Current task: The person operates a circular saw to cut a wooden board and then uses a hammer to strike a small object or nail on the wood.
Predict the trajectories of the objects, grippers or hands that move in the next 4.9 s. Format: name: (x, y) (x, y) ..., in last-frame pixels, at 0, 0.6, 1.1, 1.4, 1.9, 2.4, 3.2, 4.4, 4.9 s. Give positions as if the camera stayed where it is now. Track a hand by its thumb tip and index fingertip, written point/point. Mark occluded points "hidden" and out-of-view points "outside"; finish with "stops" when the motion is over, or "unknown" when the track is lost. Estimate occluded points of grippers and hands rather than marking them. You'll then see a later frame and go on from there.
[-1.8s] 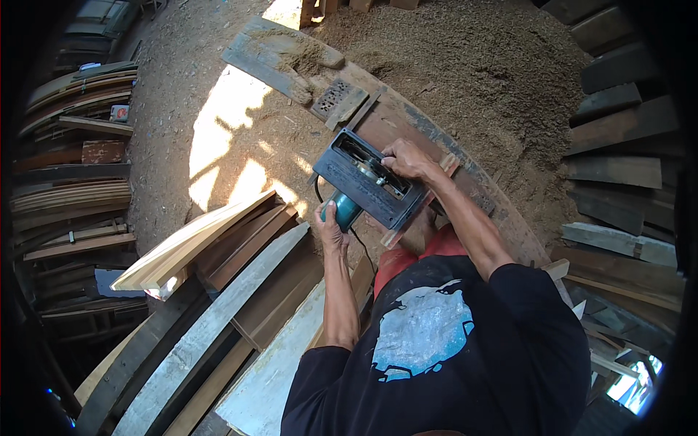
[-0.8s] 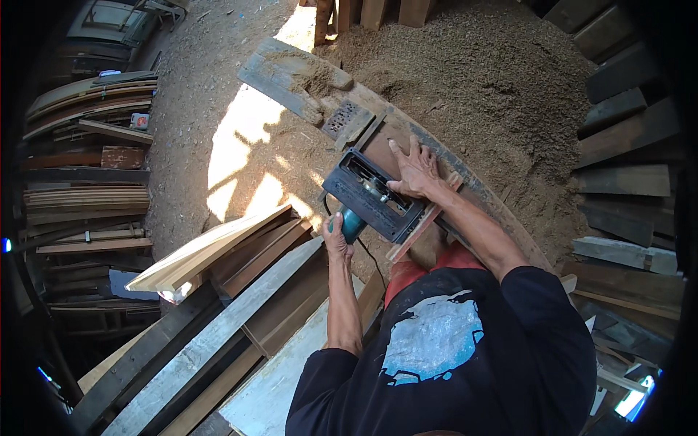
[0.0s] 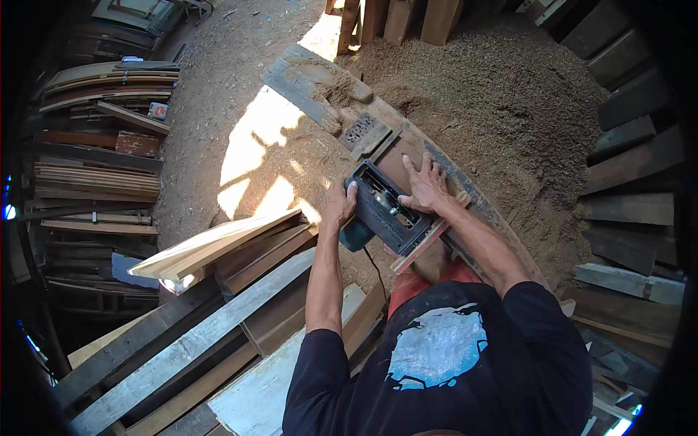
left hand: (351, 182)/(345, 182) (355, 184)/(344, 189) (353, 178)/(352, 186) (354, 177)/(350, 188) (345, 181)/(354, 178) (355, 187)/(356, 186) (353, 181)/(351, 181) (363, 192)/(355, 190) (361, 185)/(351, 192)
right hand: (405, 200)/(410, 155) (455, 248)/(477, 200) stops

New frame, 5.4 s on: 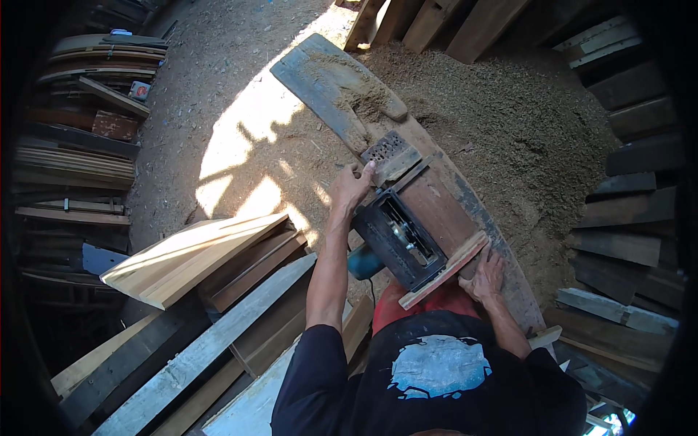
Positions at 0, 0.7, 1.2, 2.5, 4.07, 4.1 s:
left hand: (368, 165)/(354, 170) (377, 153)/(351, 157) (374, 153)/(349, 155) (387, 161)/(367, 159) (397, 245)/(370, 231) (375, 246)/(349, 238)

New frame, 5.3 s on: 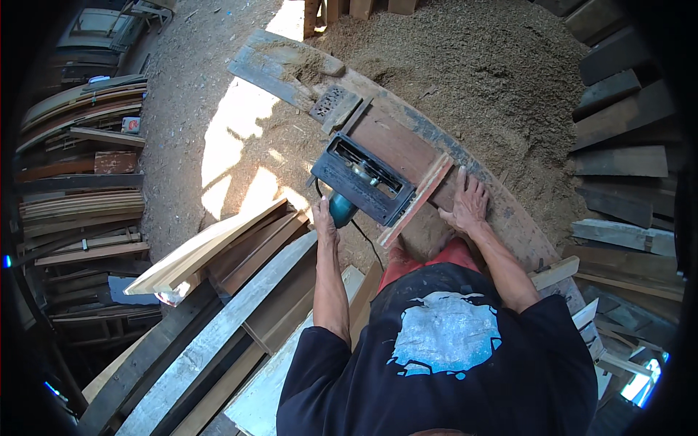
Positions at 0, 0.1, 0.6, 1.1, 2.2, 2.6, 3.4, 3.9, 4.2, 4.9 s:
left hand: (322, 195)/(326, 198) (321, 193)/(328, 195) (301, 191)/(300, 191) (329, 119)/(322, 128) (457, 164)/(436, 137) (454, 162)/(439, 141) (462, 164)/(447, 145) (448, 161)/(433, 142) (436, 158)/(422, 139) unknown
right hand: (443, 211)/(465, 166) (445, 212)/(467, 167) (442, 212)/(465, 167) (444, 214)/(466, 169) (439, 214)/(463, 169) (441, 214)/(462, 171) (449, 216)/(470, 173) (441, 206)/(458, 172) (445, 203)/(465, 174) (542, 296)/(539, 299)

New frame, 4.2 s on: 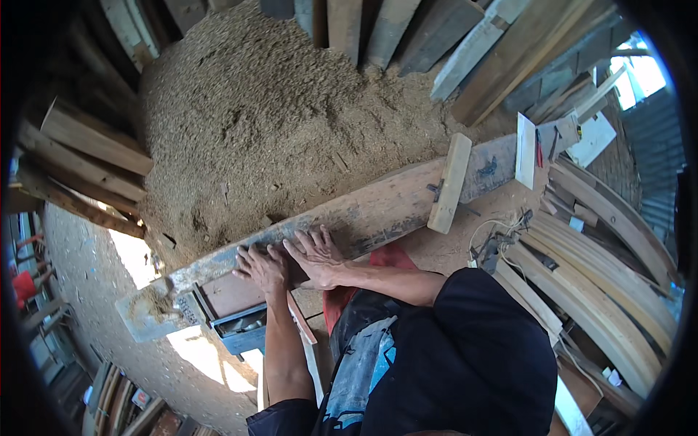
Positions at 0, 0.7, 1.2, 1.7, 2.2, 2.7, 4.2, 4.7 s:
right hand: (307, 272)/(292, 237) (473, 185)/(474, 187) (477, 170)/(477, 163) (239, 258)/(237, 259) (210, 311)/(208, 308) (216, 314)/(213, 315) (229, 289)/(218, 277) (224, 309)/(222, 306)

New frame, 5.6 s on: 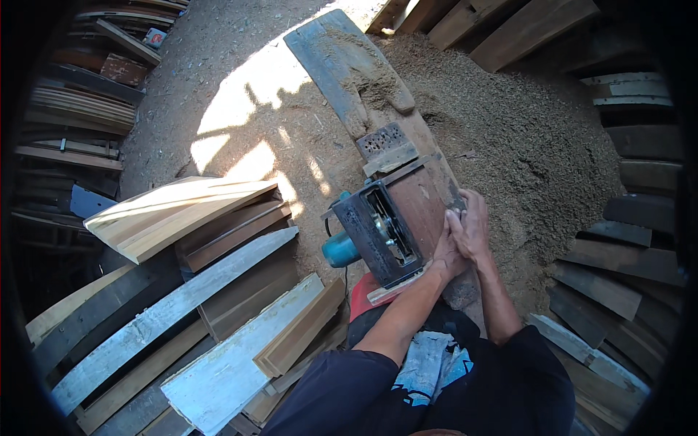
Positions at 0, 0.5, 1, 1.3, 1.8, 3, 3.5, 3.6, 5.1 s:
wooden-handled hammer: hidden hidden hidden hidden hidden (506, 420) (506, 420) (506, 420) (535, 389)
left hand: (472, 244)/(470, 224) (469, 245)/(463, 222) (468, 241)/(463, 218) (406, 177)/(373, 153) (459, 235)/(449, 208) (441, 206)/(427, 190) (432, 189)/(415, 173) (429, 185)/(412, 168) (441, 212)/(429, 195)
right hand: (448, 217)/(463, 193) (436, 288)/(472, 255) (430, 278)/(463, 249) (432, 282)/(471, 250) (430, 274)/(458, 247) (477, 376)/(480, 381) (480, 411)/(478, 416) (480, 414)/(479, 419) (512, 400)/(515, 392)

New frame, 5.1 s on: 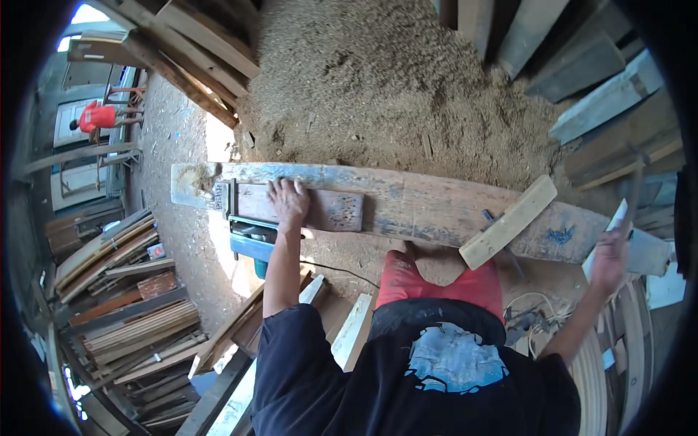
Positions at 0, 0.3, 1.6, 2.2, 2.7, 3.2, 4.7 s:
wooden-handled hammer: (630, 202) (412, 192) (344, 249) (350, 233) (346, 260) (353, 232) (343, 152)
left hand: (297, 181)/(287, 181) (317, 175)/(306, 174) (321, 172)/(311, 170) (321, 171)/(310, 170) (321, 171)/(310, 169) (322, 170)/(311, 168) (257, 186)/(263, 199)
right hand: (626, 245)/(623, 231) (466, 255)/(456, 231) (375, 255)/(387, 235) (377, 238)/(395, 230) (361, 249)/(378, 237) (387, 239)/(404, 232) (375, 175)/(389, 163)

